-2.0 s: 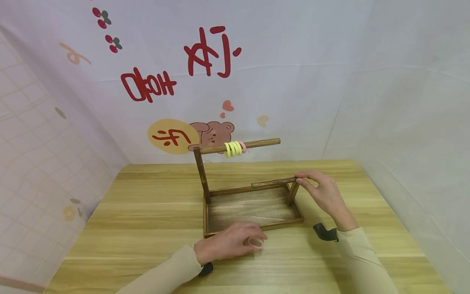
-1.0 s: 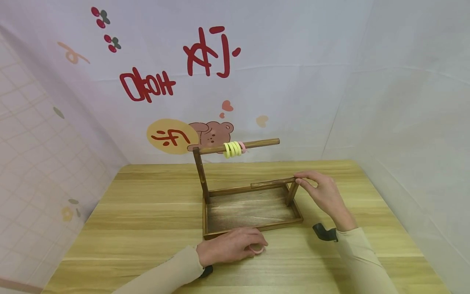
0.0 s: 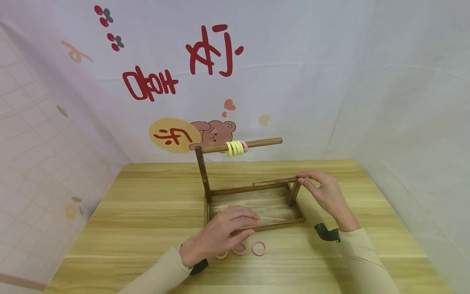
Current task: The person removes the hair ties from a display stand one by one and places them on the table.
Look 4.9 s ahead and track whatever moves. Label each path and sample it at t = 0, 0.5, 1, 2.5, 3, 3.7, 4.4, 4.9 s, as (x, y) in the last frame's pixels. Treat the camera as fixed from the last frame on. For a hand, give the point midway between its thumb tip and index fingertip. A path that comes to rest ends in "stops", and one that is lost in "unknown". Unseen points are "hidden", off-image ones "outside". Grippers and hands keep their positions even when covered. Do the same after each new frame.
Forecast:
left hand: (258, 231) (244, 206) (219, 170) (204, 151) stops
right hand: (300, 180) (300, 180) (300, 180) (298, 172) (265, 157) (245, 149) (242, 150) (246, 148)

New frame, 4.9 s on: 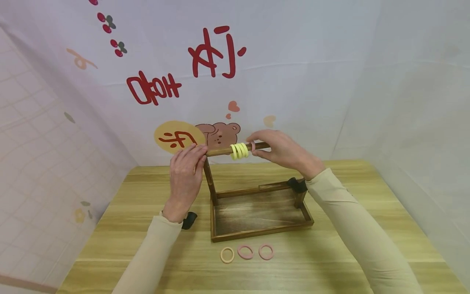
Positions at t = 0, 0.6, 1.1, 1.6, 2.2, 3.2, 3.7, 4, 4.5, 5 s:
pink hair tie: (253, 149) (256, 148) (260, 148) (263, 147) (268, 146) (278, 145) (281, 144) (283, 143) (289, 143) (296, 141)
right hand: (251, 150) (253, 148) (257, 148) (260, 148) (266, 146) (275, 145) (279, 144) (281, 143) (287, 142) (296, 141)

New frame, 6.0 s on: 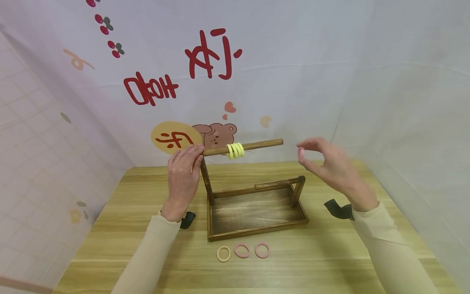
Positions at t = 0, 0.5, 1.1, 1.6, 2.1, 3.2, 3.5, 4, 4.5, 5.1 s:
pink hair tie: (301, 154) (296, 170) (292, 187) (284, 209) (279, 224) (275, 242) (275, 244) (275, 246) stops
right hand: (301, 153) (297, 171) (291, 190) (282, 209) (278, 227) (275, 245) (273, 247) (273, 250) (274, 251) (272, 242)

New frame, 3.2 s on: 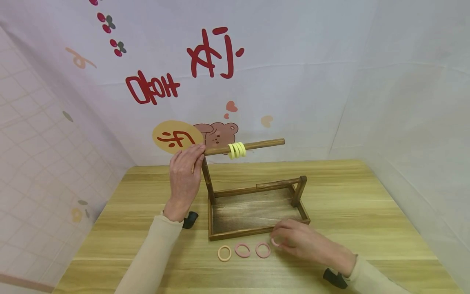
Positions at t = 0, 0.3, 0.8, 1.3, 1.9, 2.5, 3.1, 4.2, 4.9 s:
right hand: (276, 245) (275, 247) (274, 250) (276, 251) (274, 242) (268, 211) (263, 182) (247, 155) (242, 153)

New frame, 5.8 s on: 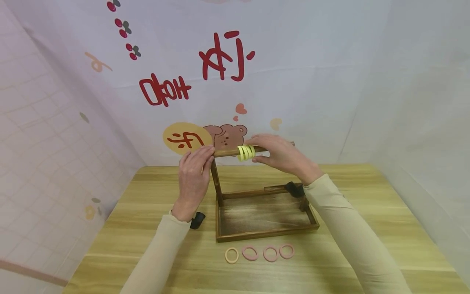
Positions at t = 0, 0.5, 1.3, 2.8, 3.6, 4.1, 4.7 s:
yellow hair tie: (253, 152) (256, 151) (258, 150) (264, 149) (267, 149) (271, 148) (275, 148)
right hand: (249, 155) (252, 153) (255, 152) (261, 151) (264, 150) (267, 149) (271, 149)

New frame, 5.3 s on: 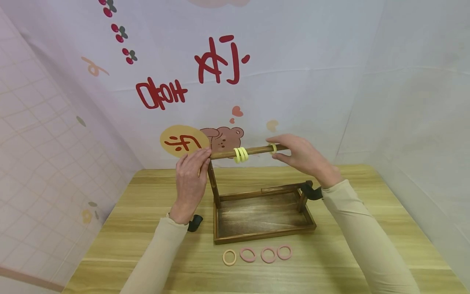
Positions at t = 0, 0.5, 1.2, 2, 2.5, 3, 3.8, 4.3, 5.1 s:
yellow hair tie: (274, 149) (278, 148) (283, 147) (289, 146) (294, 145) (308, 156) (306, 201) (299, 227) (300, 247)
right hand: (271, 150) (275, 149) (280, 148) (287, 146) (293, 146) (311, 156) (306, 206) (299, 231) (297, 250)

